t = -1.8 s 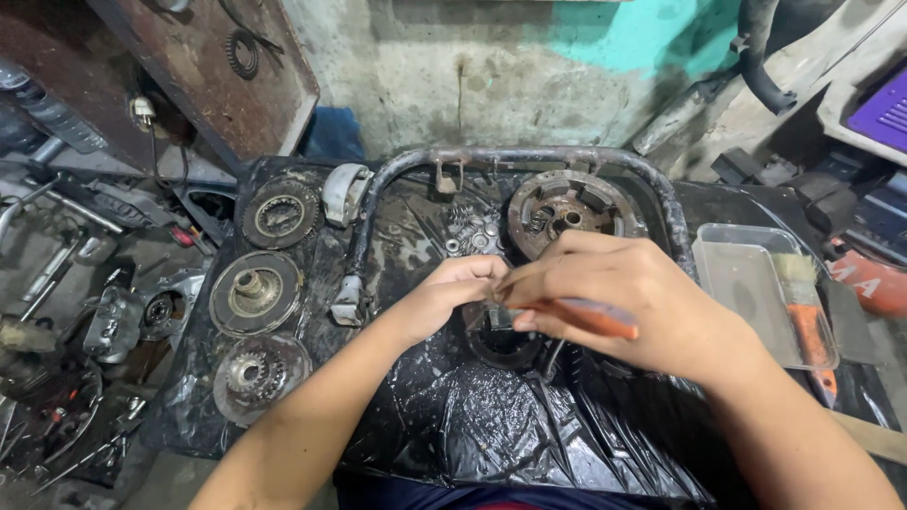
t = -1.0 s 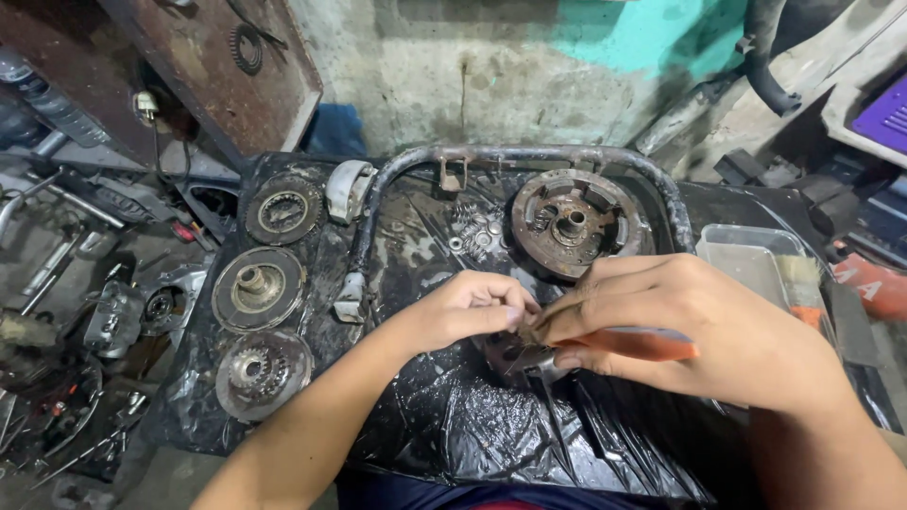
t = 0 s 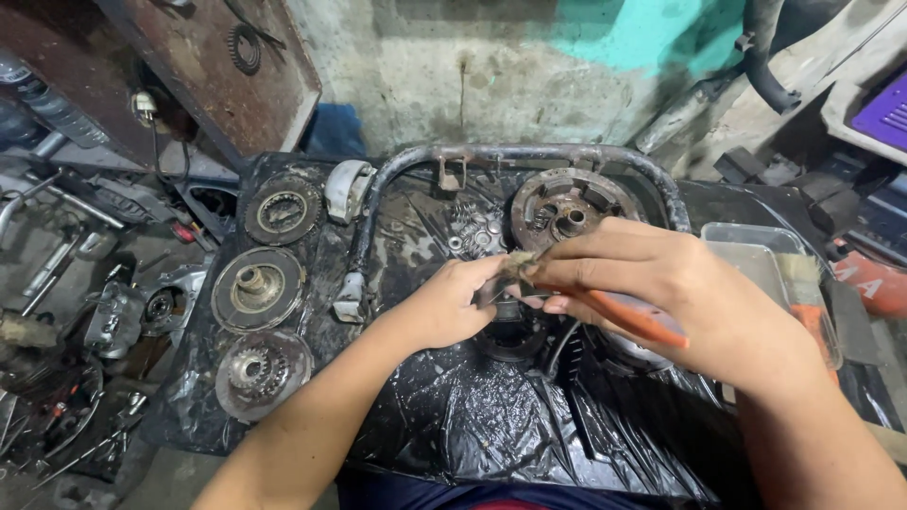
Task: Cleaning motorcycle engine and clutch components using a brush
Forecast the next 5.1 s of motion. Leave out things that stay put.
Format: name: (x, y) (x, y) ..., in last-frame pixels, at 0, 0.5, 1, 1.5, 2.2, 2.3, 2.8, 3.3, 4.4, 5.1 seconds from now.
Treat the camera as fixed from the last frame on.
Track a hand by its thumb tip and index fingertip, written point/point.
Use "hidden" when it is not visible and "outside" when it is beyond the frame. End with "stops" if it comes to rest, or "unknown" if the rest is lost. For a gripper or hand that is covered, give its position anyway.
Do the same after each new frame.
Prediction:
orange-handled paintbrush: (598, 299) (599, 291) (594, 304) (600, 303) (825, 175) (862, 175) (805, 231) (834, 223) (585, 297) (572, 298)
silver clutch plate with round holes: (510, 296) (510, 296) (505, 294) (510, 297) (513, 314) (517, 321) (510, 332) (507, 329) stops
left hand: (496, 305)/(532, 264) (488, 304)/(532, 279) (521, 310)/(536, 283) (499, 297)/(529, 286) (533, 349)/(561, 294) (532, 365)/(561, 304) (527, 289)/(539, 278) (506, 270)/(528, 243) (504, 273)/(527, 270) (509, 280)/(527, 275)
right hand: (558, 317)/(529, 285) (556, 312)/(539, 287) (548, 325)/(533, 302) (544, 338)/(534, 323) (788, 164)/(789, 205) (829, 165)/(830, 183) (762, 239)/(790, 266) (790, 219)/(790, 214) (560, 288)/(540, 292) (541, 297)/(535, 286)

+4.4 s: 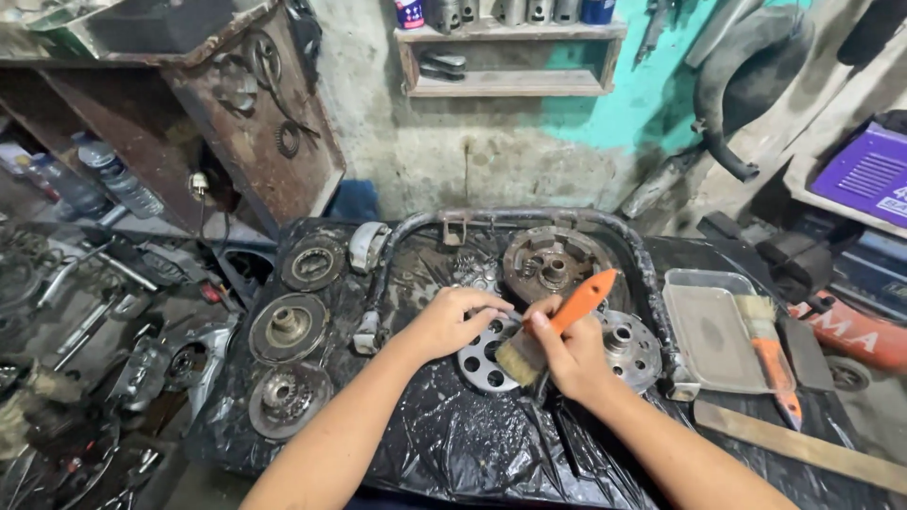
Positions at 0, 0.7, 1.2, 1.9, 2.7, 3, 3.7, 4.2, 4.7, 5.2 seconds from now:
orange-handled paintbrush: (558, 323) (551, 327) (510, 361) (502, 364) (513, 350) (543, 324) (544, 336) (531, 346) (522, 360) (530, 361)
left hand: (495, 308)/(514, 306) (500, 314)/(515, 310) (499, 318)/(509, 319) (481, 280)/(505, 310) (482, 283)/(506, 308) (484, 285)/(507, 309) (490, 289)/(507, 309) stops
right hand: (537, 314)/(523, 320) (524, 325)/(520, 317) (483, 368)/(473, 362) (473, 371)/(467, 363) (475, 357)/(477, 345) (520, 321)/(522, 317) (521, 331)/(520, 322) (514, 350)/(513, 335) (497, 365)/(486, 359) (497, 349)/(500, 327)

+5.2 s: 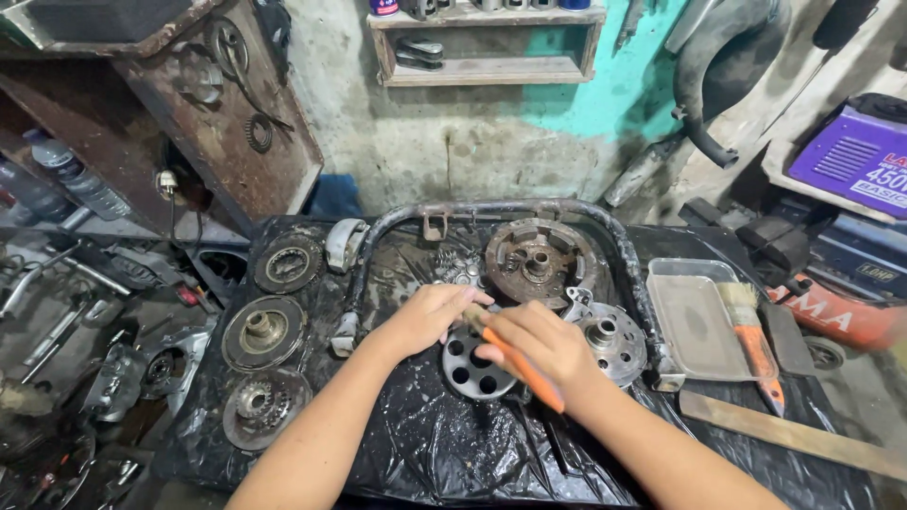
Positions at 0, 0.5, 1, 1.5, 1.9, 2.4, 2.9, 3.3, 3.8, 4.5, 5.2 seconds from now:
orange-handled paintbrush: (513, 357) (498, 362) (521, 335) (528, 321) (503, 363) (501, 360) (535, 327) (515, 352) (513, 346) (509, 344) (520, 335)
left hand: (470, 288)/(489, 301) (456, 279)/(487, 303) (459, 282)/(484, 303) (470, 284)/(491, 305) (470, 286)/(490, 306) (463, 282)/(485, 304) (464, 282)/(487, 303) (464, 283)/(486, 304) (460, 290)/(483, 280) (453, 299)/(479, 260) (443, 269)/(450, 232)
right hand: (478, 346)/(480, 324) (464, 371)/(456, 360) (503, 340)/(498, 332) (509, 322)/(516, 311) (474, 370)/(466, 347) (468, 366)/(462, 344) (510, 325)/(506, 318) (484, 354)/(482, 360) (485, 345)/(482, 321) (478, 347)/(482, 332) (492, 329)/(487, 315)

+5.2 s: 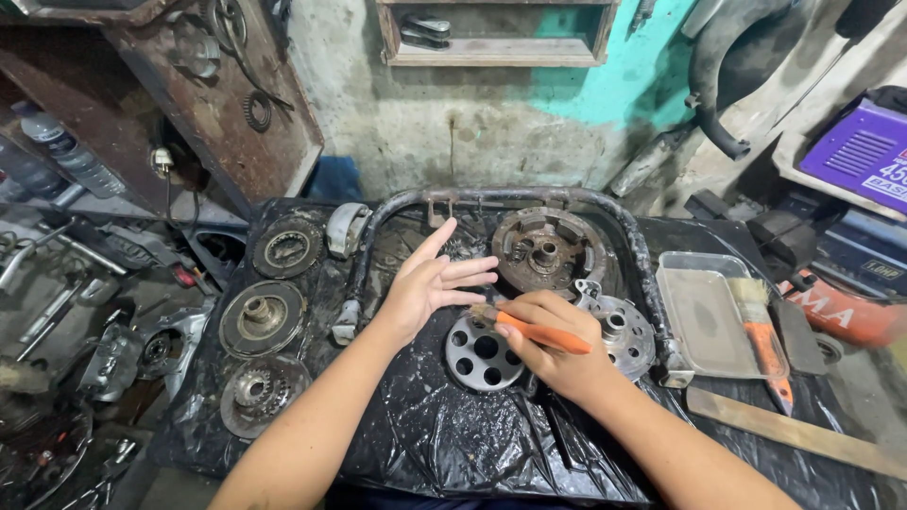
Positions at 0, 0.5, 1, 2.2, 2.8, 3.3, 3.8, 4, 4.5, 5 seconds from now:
orange-handled paintbrush: (527, 329) (523, 338) (507, 354) (534, 336) (530, 338) (536, 338) (536, 339) (536, 342) (540, 325) (523, 344)
left hand: (448, 258)/(455, 220) (469, 285)/(461, 220) (455, 258)/(476, 239) (463, 298)/(470, 223) (482, 306)/(509, 282) (486, 339)/(512, 300) (486, 337)/(512, 300) (490, 338)/(512, 301) (487, 305)/(503, 307) (466, 420)/(515, 314)
right hand: (499, 322)/(493, 307) (490, 333)/(485, 315) (477, 345)/(475, 331) (503, 331)/(499, 314) (505, 330)/(504, 314) (513, 332)/(514, 330) (507, 330)/(504, 333) (506, 337)/(502, 332) (520, 321)/(517, 310) (494, 337)/(489, 339)

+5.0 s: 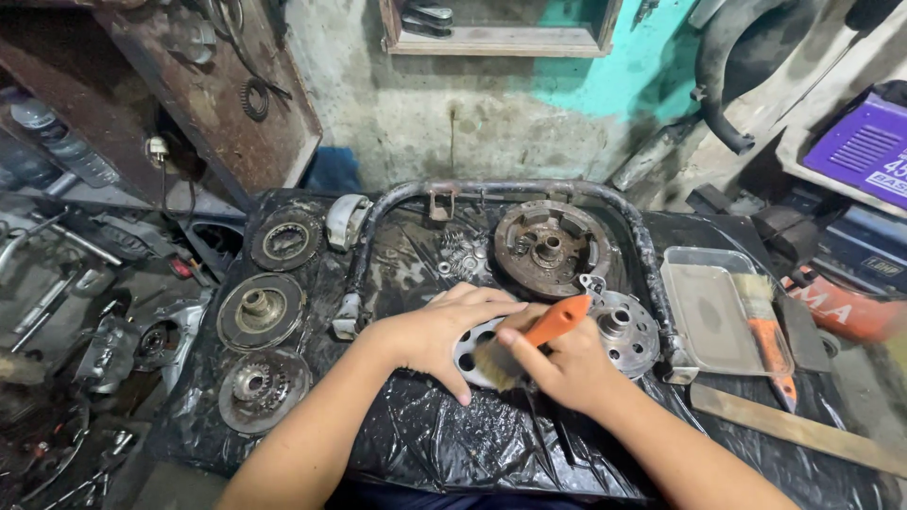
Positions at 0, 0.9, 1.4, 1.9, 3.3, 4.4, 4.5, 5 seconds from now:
orange-handled paintbrush: (530, 339) (515, 361) (530, 348) (525, 330) (572, 338) (558, 347) (552, 332) (592, 339)
silver clutch plate with round holes: (490, 350) (492, 329) (489, 333) (490, 333) (492, 331) (493, 323) (494, 324) (480, 307)
left hand: (471, 414)/(520, 307) (476, 396)/(495, 243) (471, 396)/(507, 255) (474, 393)/(498, 247) (473, 396)/(510, 260) (475, 371)/(510, 261) (477, 372)/(510, 263) (479, 346)/(491, 276)
right hand: (500, 332)/(496, 333) (478, 359)/(466, 338) (492, 346)/(488, 331) (497, 326)/(495, 308) (548, 315)/(555, 336) (533, 322)/(532, 344) (527, 309)/(519, 320) (575, 312)/(557, 331)

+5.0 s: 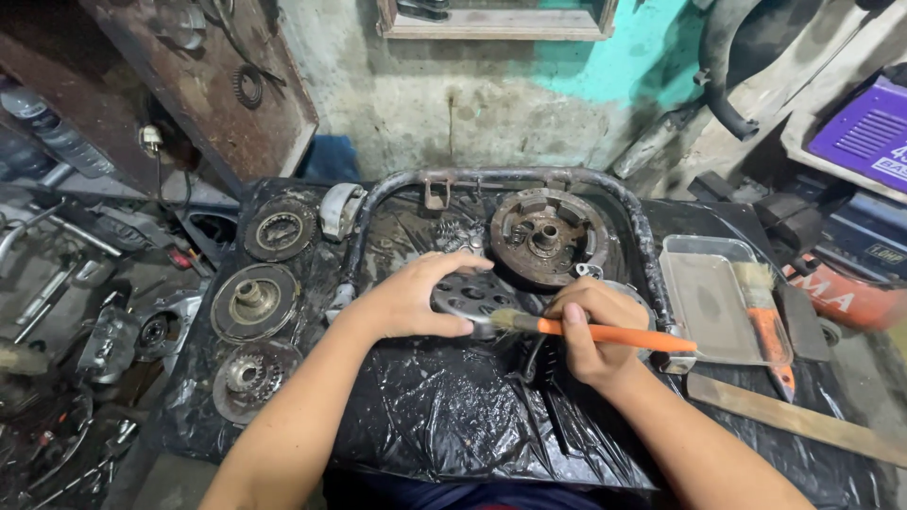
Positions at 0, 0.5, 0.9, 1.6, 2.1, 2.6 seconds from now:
orange-handled paintbrush: (587, 330) (592, 329) (578, 327) (589, 318) (706, 240) (811, 218)
silver clutch plate with round holes: (475, 297) (452, 323) (454, 368) (461, 383) stops
left hand: (473, 338)/(486, 266) (456, 295)/(465, 304) (479, 341)/(428, 354) (459, 279)/(463, 240) (459, 283)/(450, 262) (452, 270)/(451, 255)
right hand: (570, 302)/(552, 322) (575, 302)/(557, 318) (562, 300)/(552, 323) (575, 293)/(559, 312) (700, 206)/(699, 233) (804, 187)/(806, 238)

